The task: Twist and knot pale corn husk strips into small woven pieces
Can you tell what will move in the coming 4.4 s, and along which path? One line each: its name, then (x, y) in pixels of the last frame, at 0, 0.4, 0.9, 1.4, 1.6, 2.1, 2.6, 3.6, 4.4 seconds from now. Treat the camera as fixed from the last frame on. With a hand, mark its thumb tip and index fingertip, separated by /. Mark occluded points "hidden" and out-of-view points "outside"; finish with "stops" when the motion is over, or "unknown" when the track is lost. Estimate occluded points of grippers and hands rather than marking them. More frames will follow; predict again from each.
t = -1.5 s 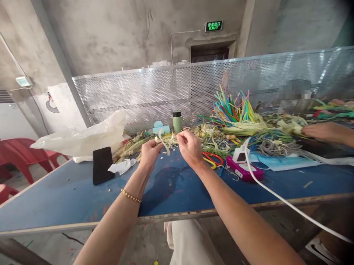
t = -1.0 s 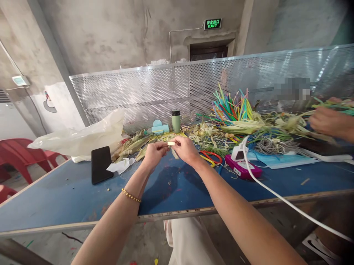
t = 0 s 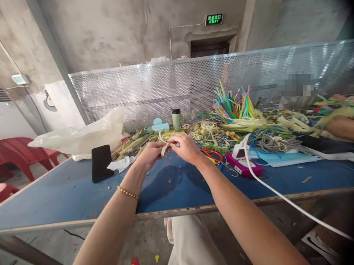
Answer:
pale corn husk strip: (165, 147) (164, 148) (165, 146) (166, 144) (162, 145) (165, 139) (169, 141) (169, 148) (171, 150)
right hand: (170, 144)/(167, 145) (169, 142)/(169, 147) (169, 141)/(169, 145) (171, 139)/(170, 144) (169, 140)/(170, 144) (169, 141)/(169, 146) (172, 135)/(173, 141) (170, 140)/(173, 143) (169, 140)/(172, 143)

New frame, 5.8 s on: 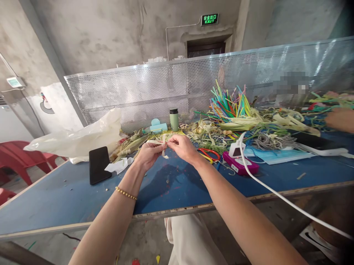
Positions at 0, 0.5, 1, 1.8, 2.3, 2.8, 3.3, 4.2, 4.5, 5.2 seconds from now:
pale corn husk strip: (164, 146) (164, 141) (162, 140) (166, 150) (166, 145) (165, 145) (166, 145) stops
right hand: (168, 143)/(169, 148) (165, 143)/(171, 152) (165, 146)/(168, 152) (165, 141)/(168, 145) (167, 139)/(170, 145) (168, 139)/(170, 145) (169, 140)/(170, 144) (167, 138)/(171, 142) (165, 139)/(169, 140) (170, 136)/(172, 137)

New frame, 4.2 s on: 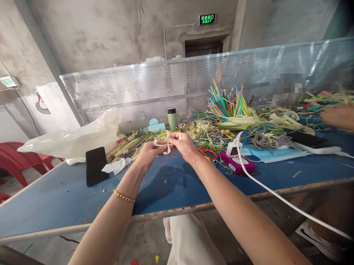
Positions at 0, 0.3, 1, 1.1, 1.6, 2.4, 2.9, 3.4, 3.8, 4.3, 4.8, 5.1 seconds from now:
pale corn husk strip: (168, 145) (166, 147) (166, 147) (164, 145) (161, 146) (160, 144) (159, 142) (162, 143) (163, 149) stops
left hand: (170, 147)/(170, 147) (169, 145)/(167, 148) (166, 149)/(165, 151) (165, 147)/(165, 150) (163, 144)/(163, 145) (164, 144)/(162, 145) (161, 139)/(159, 137) (165, 144)/(166, 136) (168, 144)/(166, 147) (166, 145)/(165, 146) stops
right hand: (164, 138)/(169, 141) (163, 139)/(167, 140) (168, 136)/(169, 137) (167, 137)/(167, 138) (162, 141)/(160, 142) (164, 140)/(160, 141) (162, 142)/(163, 148) (162, 136)/(165, 142) (161, 144)/(165, 147) (164, 143)/(166, 145) stops

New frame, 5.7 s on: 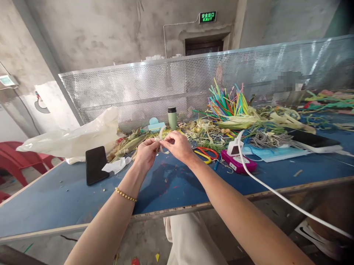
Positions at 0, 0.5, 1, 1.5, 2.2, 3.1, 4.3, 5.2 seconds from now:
pale corn husk strip: (161, 137) (163, 139) (154, 139) (164, 137) (166, 138) (163, 139) (162, 143) (163, 145)
left hand: (163, 141)/(160, 142) (165, 142)/(162, 143) (155, 138)/(152, 138) (163, 143)/(161, 142) (166, 143)/(163, 143) (163, 140)/(160, 142) (165, 148)/(162, 150) (169, 149)/(164, 153)
right hand: (161, 141)/(165, 144) (166, 144)/(168, 147) (162, 147)/(155, 145) (165, 139)/(166, 142) (167, 139)/(169, 140) (163, 142)/(165, 146) (163, 142)/(160, 144) (164, 143)/(165, 148)

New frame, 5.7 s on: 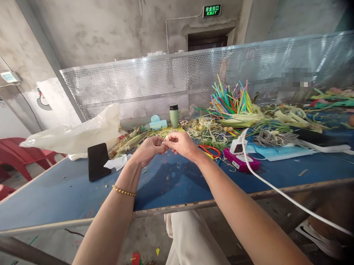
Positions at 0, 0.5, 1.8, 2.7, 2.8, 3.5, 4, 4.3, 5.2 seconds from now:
pale corn husk strip: (165, 141) (167, 138) (163, 137) (165, 137) (165, 138) (169, 143) (173, 146) (173, 146) (167, 141)
left hand: (170, 149)/(169, 145) (172, 142)/(167, 137) (168, 141)/(165, 142) (169, 141)/(167, 142) (170, 142)/(167, 143) (171, 149)/(168, 151) (176, 151)/(172, 154) (175, 150)/(173, 150) (173, 145)/(168, 147)
right hand: (162, 142)/(168, 146) (165, 135)/(172, 142) (166, 134)/(164, 136) (168, 136)/(168, 139) (168, 137)/(168, 139) (170, 142)/(168, 143) (167, 138)/(167, 139) (166, 135)/(169, 138) (166, 134)/(172, 142)

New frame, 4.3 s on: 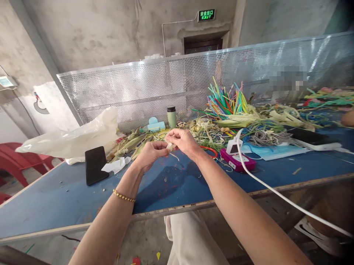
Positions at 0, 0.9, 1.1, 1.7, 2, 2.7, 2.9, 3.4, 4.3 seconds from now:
pale corn husk strip: (170, 147) (165, 143) (165, 144) (166, 146) (166, 146) (166, 147) (166, 146) (164, 143) (161, 143)
left hand: (172, 152)/(170, 152) (170, 147)/(165, 149) (171, 148)/(167, 149) (170, 148)/(167, 150) (170, 147)/(166, 150) (170, 142)/(165, 149) (169, 143)/(166, 148) (166, 140)/(161, 148) (163, 137)/(156, 148)
right hand: (163, 137)/(167, 140) (163, 136)/(169, 144) (162, 139)/(167, 143) (161, 141)/(167, 143) (162, 144)/(167, 143) (162, 145)/(167, 142) (162, 142)/(169, 141) (163, 137)/(167, 144) (160, 146)/(165, 150)

